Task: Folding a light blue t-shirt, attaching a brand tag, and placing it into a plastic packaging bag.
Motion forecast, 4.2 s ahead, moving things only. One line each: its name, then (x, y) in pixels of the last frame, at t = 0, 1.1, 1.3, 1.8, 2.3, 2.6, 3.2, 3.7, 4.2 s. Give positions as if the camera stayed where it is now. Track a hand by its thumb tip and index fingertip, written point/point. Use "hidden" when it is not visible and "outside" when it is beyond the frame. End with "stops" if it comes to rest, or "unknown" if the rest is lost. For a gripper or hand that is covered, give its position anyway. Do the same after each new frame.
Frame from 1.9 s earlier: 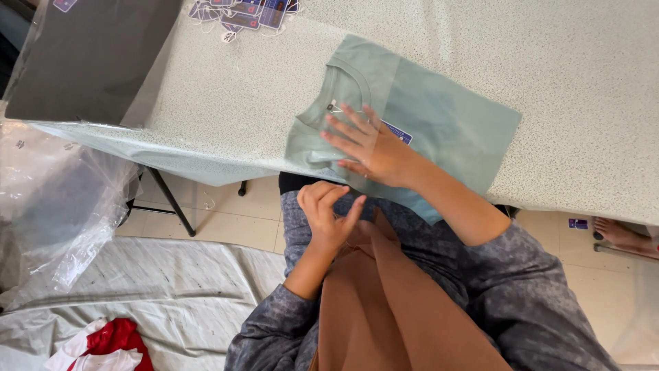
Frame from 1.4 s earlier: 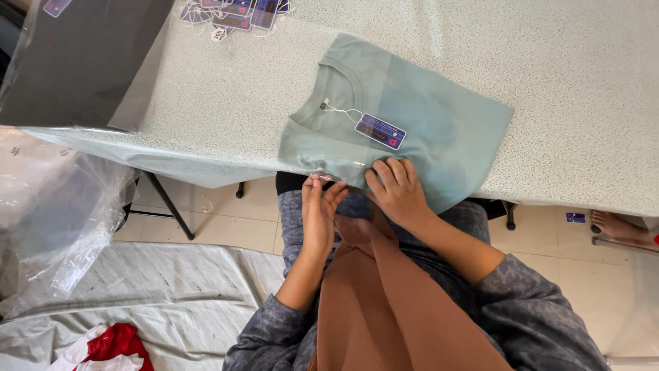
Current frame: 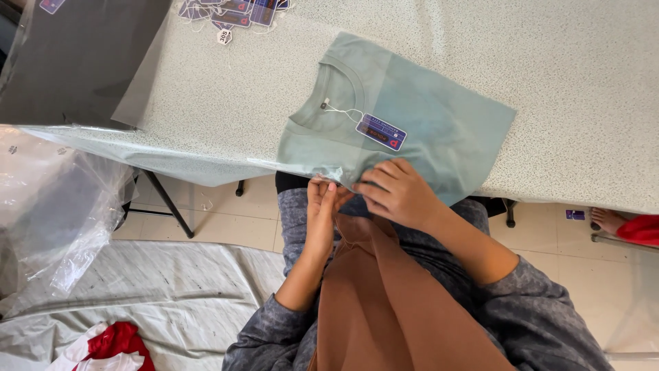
folded light blue t-shirt: (396, 122) (391, 126) (391, 124) (349, 113) (372, 123) (395, 133) (376, 128) (360, 126) (340, 119)
clear plastic packaging bag: (257, 95) (250, 97) (251, 96) (223, 86) (249, 98) (277, 109) (258, 109) (252, 109) (252, 109)
left hand: (332, 187)/(330, 178) (353, 166)/(341, 134) (343, 161)/(341, 132) (329, 150)/(331, 119) (355, 175)/(365, 147) (377, 177)/(380, 146) (364, 159)/(355, 127) (354, 157)/(362, 130) (333, 196)/(301, 184)
right hand: (365, 190)/(361, 187) (389, 182)/(373, 145) (383, 187)/(366, 156) (342, 162)/(329, 136) (364, 180)/(353, 151) (386, 190)/(375, 160) (365, 179)/(349, 152) (356, 168)/(340, 143) (334, 166)/(313, 137)

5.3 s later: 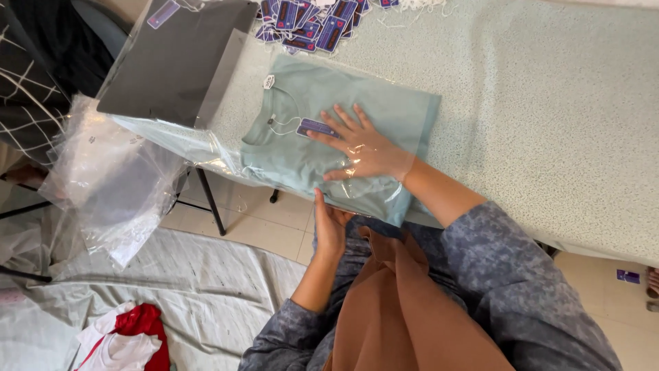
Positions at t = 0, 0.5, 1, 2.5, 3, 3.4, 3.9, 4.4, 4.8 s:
folded light blue t-shirt: (343, 137) (348, 143) (353, 146) (409, 143) (404, 141) (387, 153) (364, 150) (600, 129) (496, 39)
clear plastic packaging bag: (304, 126) (307, 133) (314, 137) (412, 149) (410, 148) (391, 168) (363, 163) (603, 135) (492, 62)
left hand: (312, 189)/(337, 176) (293, 189)/(335, 180) (352, 204)/(348, 197) (441, 242)/(439, 231) (436, 246)/(434, 232) (337, 242)/(336, 246) (305, 231)/(306, 219) (317, 252)/(338, 224) (335, 248)/(351, 221)
right hand: (325, 186)/(307, 136) (354, 219)/(330, 177) (367, 189)/(350, 160) (388, 196)/(386, 152) (457, 213)/(459, 175) (535, 204)/(536, 197) (425, 216)/(412, 215) (447, 140)/(436, 122) (425, 83)/(412, 71)

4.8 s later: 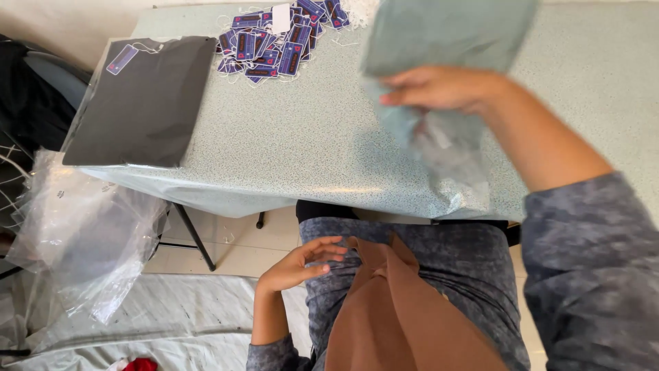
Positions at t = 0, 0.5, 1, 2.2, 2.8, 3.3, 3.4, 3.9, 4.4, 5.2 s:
folded light blue t-shirt: (448, 52) (397, 122) (399, 123) (403, 126) (405, 127) (408, 122) (407, 122) (405, 127) stops
clear plastic packaging bag: (448, 72) (399, 137) (400, 137) (404, 139) (410, 136) (412, 132) (411, 132) (407, 133) (410, 135) (410, 141)
left hand: (331, 269)/(342, 239) (321, 232)/(321, 208) (343, 215)/(346, 207) (360, 209)/(364, 205) (398, 214)/(400, 211) (407, 206)/(404, 210) (412, 206)/(408, 210) (415, 209)/(412, 213) (414, 214)/(409, 214) (378, 242)/(379, 210)
right hand: (390, 100)/(377, 90) (455, 205)/(445, 170) (472, 212)/(468, 195) (408, 208)/(413, 178) (403, 148)/(418, 117) (413, 128)/(432, 101) (397, 111)/(414, 84) (388, 83)/(403, 70) (392, 96)/(404, 76) (448, 209)/(460, 176)

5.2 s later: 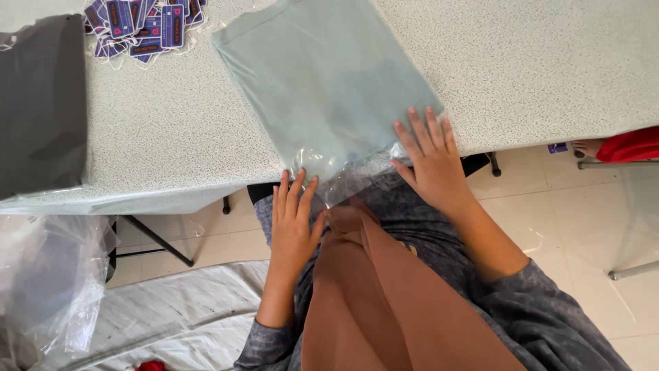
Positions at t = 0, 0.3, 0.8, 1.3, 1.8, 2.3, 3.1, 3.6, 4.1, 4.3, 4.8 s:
folded light blue t-shirt: (327, 82) (328, 88) (323, 89) (311, 95) (316, 100) stops
clear plastic packaging bag: (335, 95) (336, 102) (331, 104) (316, 110) (320, 117) stops
left hand: (324, 211)/(316, 180) (294, 233)/(275, 194) (281, 198)/(298, 192) (325, 245)/(316, 234) (413, 195)/(417, 191) (418, 196)/(417, 201) (415, 194)/(415, 192) stops
right hand: (390, 161)/(394, 123) (486, 169)/(483, 144) (491, 153)/(480, 138) (442, 179)/(425, 192) (429, 192)/(434, 179) (424, 196)/(420, 183) (430, 193)/(422, 181) (420, 191)/(409, 180) (422, 193)/(415, 182) (419, 192)/(410, 181) (420, 194)/(417, 180)

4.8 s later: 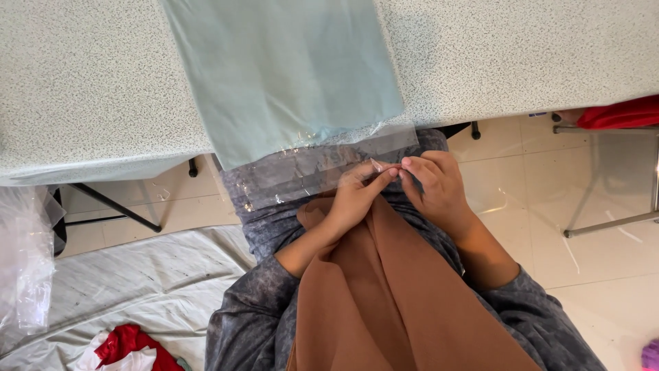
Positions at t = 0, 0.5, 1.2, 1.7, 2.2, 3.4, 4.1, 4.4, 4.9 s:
left hand: (399, 170)/(400, 166) (398, 169)/(398, 166) (401, 170)/(401, 166) (397, 170)/(396, 171) (402, 170)/(400, 170) (397, 172)/(400, 165) (371, 190)/(358, 185) (232, 183)/(211, 170) (235, 178)/(238, 176)
right hand: (404, 169)/(402, 155) (403, 167)/(394, 153) (405, 169)/(402, 154) (401, 168)/(387, 156) (405, 170)/(404, 153) (418, 173)/(407, 159) (417, 167)/(424, 143) (418, 141)/(418, 123) (411, 133)/(404, 128)

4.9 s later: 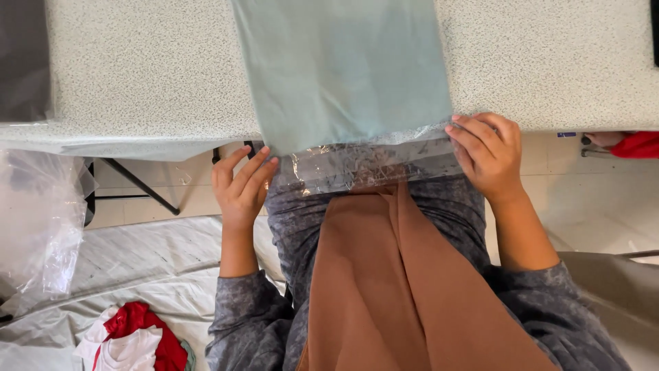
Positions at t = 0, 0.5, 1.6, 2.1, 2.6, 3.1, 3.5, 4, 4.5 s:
folded light blue t-shirt: (345, 46) (343, 49) (338, 47) (337, 46) (335, 45) (334, 44) (334, 38) (334, 40) (335, 46)
clear plastic packaging bag: (348, 65) (347, 67) (339, 52) (338, 51) (336, 50) (335, 49) (336, 44) (337, 45) (338, 50)
left hand: (273, 162)/(277, 161) (271, 158)/(277, 158) (267, 145)/(274, 159) (266, 139)/(273, 160) (266, 137)/(273, 155) (266, 137)/(272, 153) (269, 133)/(265, 127) (277, 140)/(279, 121) (284, 136)/(281, 120)
right hand: (453, 134)/(446, 129) (454, 126)/(444, 124) (454, 97)/(453, 107) (447, 96)/(454, 105) (446, 99)/(454, 107) (447, 97)/(453, 104) (453, 97)/(463, 77) (358, 108)/(350, 107) (320, 106)/(319, 110)

